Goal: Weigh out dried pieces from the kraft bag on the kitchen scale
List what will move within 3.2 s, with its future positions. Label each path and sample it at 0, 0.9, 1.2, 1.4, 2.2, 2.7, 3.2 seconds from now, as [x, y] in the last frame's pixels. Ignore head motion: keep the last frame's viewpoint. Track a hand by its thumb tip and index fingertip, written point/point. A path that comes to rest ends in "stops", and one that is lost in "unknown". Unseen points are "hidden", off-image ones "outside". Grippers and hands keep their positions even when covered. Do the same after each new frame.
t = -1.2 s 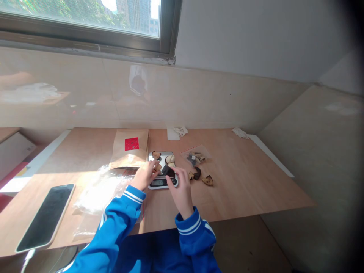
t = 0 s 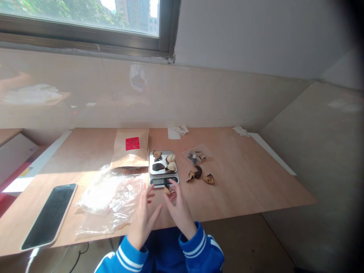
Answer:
tan and brown dried peel piece: [167, 188] [200, 181] stops
small clear zip bag with red seal: hidden [131, 204] [134, 205] [136, 204] [140, 200] [146, 202] [147, 200]
left hand: [157, 204]/[154, 187] [144, 198]/[144, 191] [140, 199]/[141, 191] [143, 200]/[143, 192] [138, 200]/[137, 192] [138, 198]/[137, 194] [130, 205]/[128, 197]
right hand: [168, 194]/[171, 181] [174, 198]/[166, 189] [149, 199]/[144, 194] [149, 198]/[143, 196] [143, 200]/[140, 201] [145, 198]/[147, 201] [162, 186]/[164, 195]

